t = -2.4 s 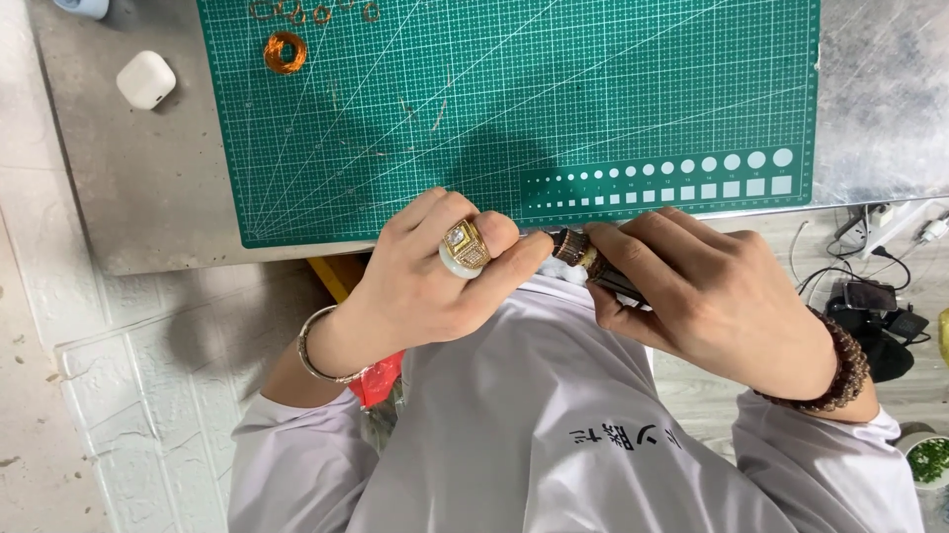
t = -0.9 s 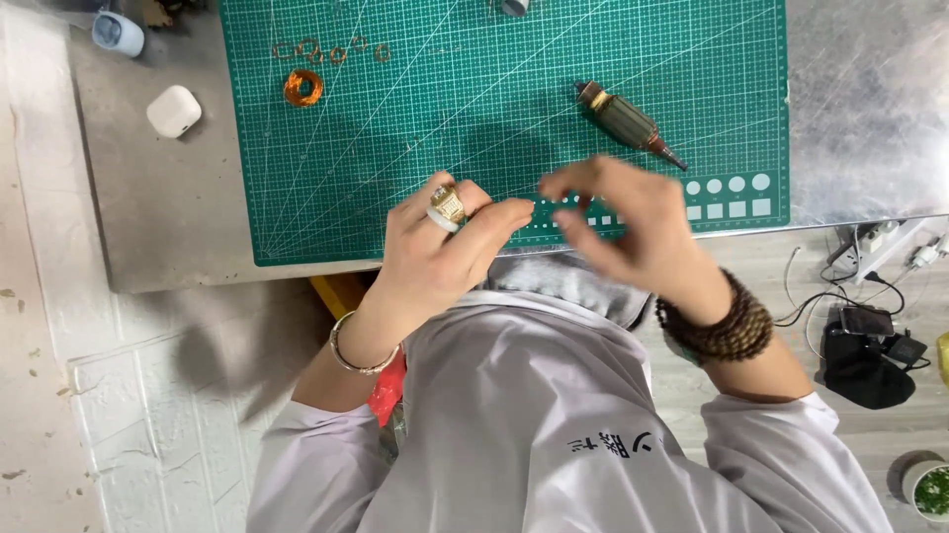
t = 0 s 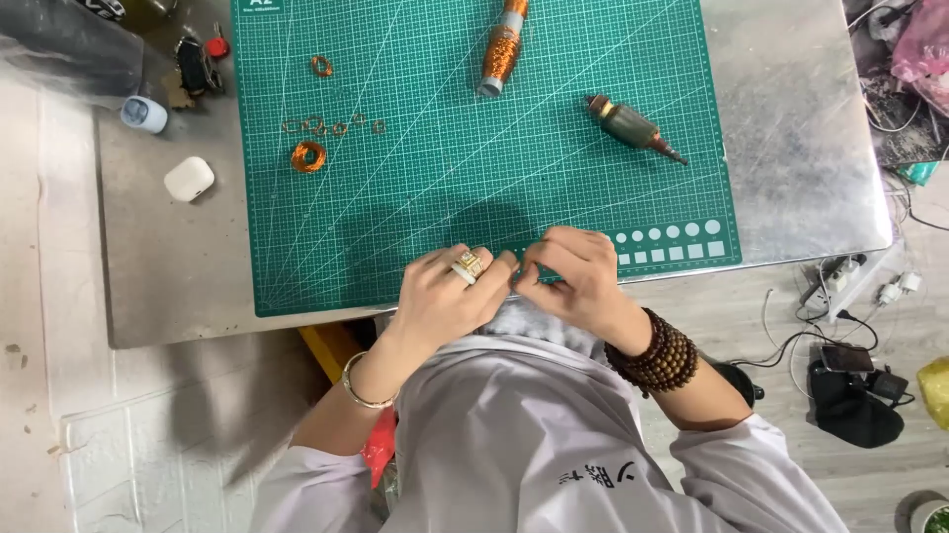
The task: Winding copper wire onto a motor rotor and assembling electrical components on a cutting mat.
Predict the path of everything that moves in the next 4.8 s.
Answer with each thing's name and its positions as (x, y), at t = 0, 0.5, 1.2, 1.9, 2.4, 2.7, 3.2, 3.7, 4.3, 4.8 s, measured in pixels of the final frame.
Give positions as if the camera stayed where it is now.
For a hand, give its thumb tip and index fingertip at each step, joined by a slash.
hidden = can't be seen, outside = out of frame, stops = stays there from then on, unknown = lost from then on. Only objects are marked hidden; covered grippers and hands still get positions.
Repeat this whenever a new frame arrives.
motor rotor with steel shaft: (630, 127) (643, 91) (589, 24) stops
thin copper wire strand: (519, 268) hidden hidden (509, 238) (512, 243) (516, 250) (530, 258) (524, 264) (514, 273) (525, 260)
left hand: (508, 259)/(499, 272) (486, 236)/(492, 248) (483, 221)/(497, 224) (475, 232)/(504, 236) (487, 240)/(502, 249) (495, 249)/(508, 256) (491, 249)/(513, 257) (468, 253)/(495, 254) (479, 272)/(508, 270) (456, 270)/(475, 272)
right hand: (525, 255)/(529, 271) (624, 121)/(657, 71) (525, 220)/(520, 207) (511, 245)/(506, 241) (515, 248)/(513, 247) (514, 253)/(518, 255) (546, 239)/(549, 248) (550, 260)/(549, 231) (515, 275)/(510, 275) (564, 250)/(561, 247)

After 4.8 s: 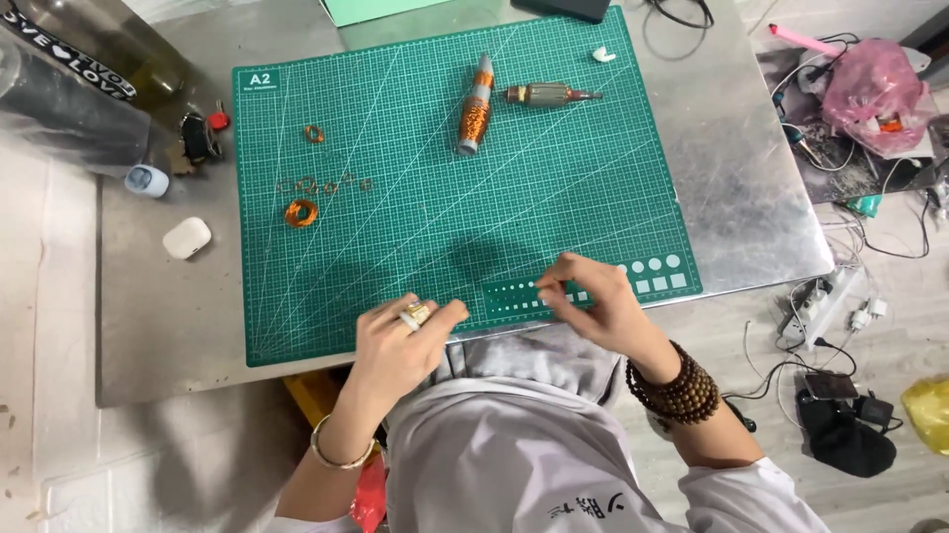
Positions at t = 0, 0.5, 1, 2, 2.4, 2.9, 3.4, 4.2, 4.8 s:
thin copper wire strand: (504, 301) (495, 320) (505, 330) (492, 335) (494, 335) (502, 321) (498, 328) (490, 323) (491, 330)
left hand: (441, 312)/(459, 315) (465, 320)/(491, 323) (465, 332)/(486, 331) (466, 332)/(486, 334) (462, 336)/(481, 336) (457, 329)/(479, 322) (464, 325)/(482, 320) (467, 324)/(478, 327) (449, 335)/(458, 339)
right hand: (539, 291)/(536, 288) (500, 327)/(497, 327) (517, 321)/(517, 325) (493, 338)/(492, 335) (504, 340)/(504, 348) (536, 312)/(529, 314) (510, 323)/(508, 322) (497, 330)/(486, 297) (521, 315)/(519, 319)

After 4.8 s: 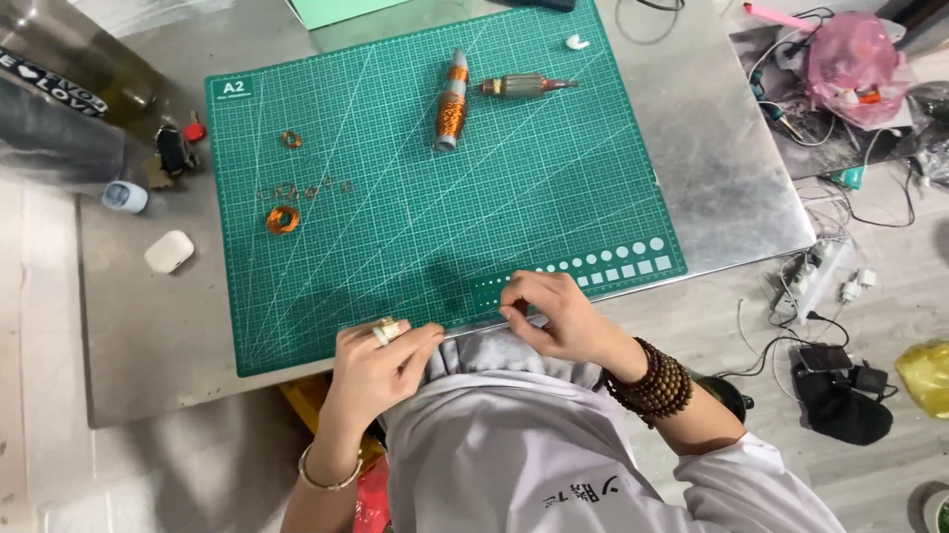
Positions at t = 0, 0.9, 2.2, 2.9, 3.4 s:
thin copper wire strand: (473, 326) (485, 310) (474, 324) (479, 326) (481, 329)
left hand: (431, 333)/(440, 337) (481, 318)/(485, 310) (465, 322)/(469, 324) (467, 328)/(471, 330) (468, 337)/(467, 334)
right hand: (502, 309)/(501, 313) (493, 315)/(486, 315) (480, 317)/(475, 321) (482, 325)/(475, 322) (488, 331)/(495, 323)

